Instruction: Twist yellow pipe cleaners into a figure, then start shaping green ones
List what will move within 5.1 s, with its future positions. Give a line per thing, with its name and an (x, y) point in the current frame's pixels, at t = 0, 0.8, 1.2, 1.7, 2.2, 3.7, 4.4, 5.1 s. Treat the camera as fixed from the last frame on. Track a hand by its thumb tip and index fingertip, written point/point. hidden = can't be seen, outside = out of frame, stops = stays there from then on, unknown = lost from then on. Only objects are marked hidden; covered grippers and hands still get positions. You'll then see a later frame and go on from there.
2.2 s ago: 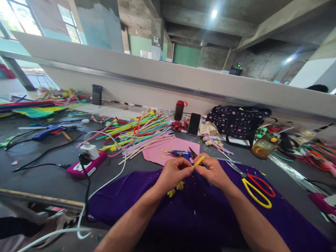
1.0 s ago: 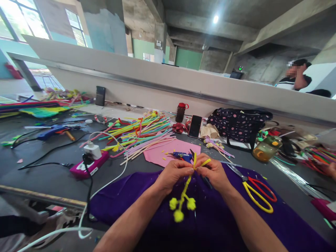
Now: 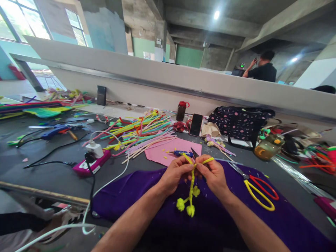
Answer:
yellow pipe cleaner flower sprig: (191, 188) (183, 187) (188, 181) (187, 179) (186, 178) (179, 187) (187, 172) (179, 188)
left hand: (195, 166)/(194, 167) (194, 167)/(193, 169) (196, 169)/(194, 171) (195, 170)/(194, 169) (194, 165)/(192, 167) (195, 171)/(194, 175) (193, 167)/(193, 168) (195, 171)/(194, 175)
right hand: (199, 166)/(198, 165) (198, 172)/(193, 169) (200, 169)/(195, 168) (197, 165)/(197, 168) (201, 160)/(200, 157) (197, 170)/(195, 171) (199, 164)/(196, 161) (198, 170)/(197, 170)

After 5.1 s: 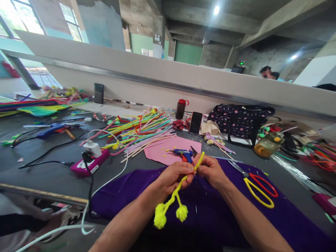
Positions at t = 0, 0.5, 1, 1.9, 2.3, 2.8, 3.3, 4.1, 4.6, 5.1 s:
yellow pipe cleaner flower sprig: (178, 188) (187, 181) (184, 189) (182, 185) (179, 189) (177, 187) (176, 185) (176, 184) (175, 190) (174, 190)
left hand: (194, 170)/(194, 174) (196, 169)/(192, 168) (197, 174)/(197, 177) (191, 166)/(192, 170) (194, 169)/(194, 174) (193, 165)/(191, 169) (192, 164)/(190, 169) (191, 162)/(188, 164) (191, 170)/(191, 172) (197, 173)/(194, 177)
right hand: (198, 169)/(197, 169) (197, 163)/(196, 163) (199, 168)/(196, 168) (194, 163)/(193, 166) (195, 167)/(194, 165) (194, 165)/(192, 164) (197, 163)/(194, 159) (192, 170)/(190, 170) (195, 166)/(195, 170) (197, 172)/(197, 174)

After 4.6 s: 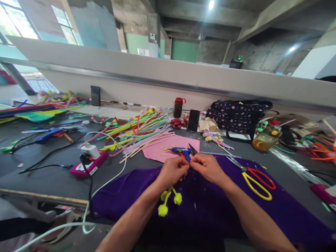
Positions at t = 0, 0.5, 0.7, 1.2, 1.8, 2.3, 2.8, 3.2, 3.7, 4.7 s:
yellow pipe cleaner flower sprig: (173, 188) (172, 187) (173, 183) (174, 179) (173, 181) (170, 184) (172, 185) (169, 181) (169, 183) (171, 184)
left hand: (188, 167)/(189, 169) (193, 169)/(191, 173) (190, 161)/(187, 166) (187, 157)/(189, 160) (189, 161)/(187, 163) (188, 165)/(186, 168) (193, 173)/(191, 174) (187, 160)/(185, 165) (188, 161)/(187, 163) (190, 163)/(188, 168)
right hand: (192, 163)/(192, 167) (194, 168)/(194, 170) (192, 163)/(191, 166) (193, 162)/(191, 165) (192, 165)/(189, 167) (195, 166)/(188, 166) (192, 171)/(196, 174) (191, 162)/(187, 164) (190, 164)/(188, 168) (195, 154)/(191, 161)

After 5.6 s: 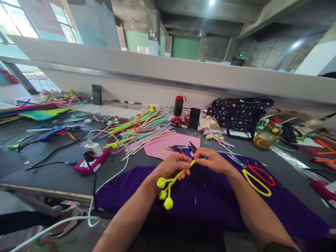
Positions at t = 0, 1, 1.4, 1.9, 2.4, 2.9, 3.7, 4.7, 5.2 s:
yellow pipe cleaner flower sprig: (174, 179) (180, 144) (176, 146) (178, 151) (181, 154) (181, 150) (178, 151) (182, 155) (175, 147)
left hand: (191, 166)/(192, 163) (189, 157)/(191, 152) (182, 150)/(185, 150) (183, 152)/(184, 153) (183, 152)/(183, 155) (185, 153)/(184, 157) (179, 148)/(180, 150) (184, 152)/(185, 155) (178, 147)/(178, 145)
right hand: (196, 162)/(196, 164) (196, 153)/(196, 158) (186, 161)/(184, 168) (184, 162)/(184, 170) (185, 158)/(180, 164) (184, 160)/(185, 166) (191, 152)/(182, 161) (186, 162)/(184, 169) (190, 154)/(184, 161)

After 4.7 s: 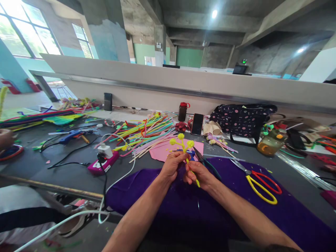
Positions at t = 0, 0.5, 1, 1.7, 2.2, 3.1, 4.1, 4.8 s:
yellow pipe cleaner flower sprig: (186, 157) (180, 150) (174, 146) (174, 145) (175, 147) (171, 151) (170, 152) (167, 152)
left hand: (188, 155)/(189, 158) (183, 151)/(183, 149) (179, 148)/(179, 146) (177, 147)/(176, 144) (178, 147)/(177, 144) (188, 159)/(189, 158) (191, 158)/(190, 156) (192, 159)/(192, 155)
right hand: (190, 164)/(188, 171) (194, 157)/(188, 164) (189, 164)/(189, 165) (191, 162)/(190, 165) (193, 165)/(194, 173) (187, 169)/(188, 168) (191, 164)/(190, 164) (194, 160)/(194, 164)

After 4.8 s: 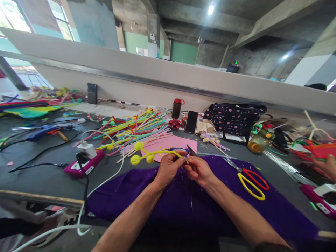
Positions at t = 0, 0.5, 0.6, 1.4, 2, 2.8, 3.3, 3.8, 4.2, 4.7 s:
yellow pipe cleaner flower sprig: (159, 152) (168, 151) (176, 156) (196, 147) (194, 150) (184, 162) (185, 167) (185, 164) (189, 156) (184, 164)
left hand: (186, 158)/(186, 154) (187, 164)/(189, 164) (190, 175)/(194, 177) (194, 175)/(190, 180) (192, 168)/(191, 164) (185, 158)/(186, 157) (191, 164)/(192, 162) (190, 161)/(189, 160) stops
right hand: (187, 159)/(188, 164) (192, 153)/(189, 158) (189, 156)/(186, 162) (195, 151)/(194, 153) (194, 152)/(193, 155) (186, 164)/(186, 167) (190, 159)/(189, 158) (190, 155)/(190, 155) (192, 152)/(192, 153) (189, 155)/(188, 154)

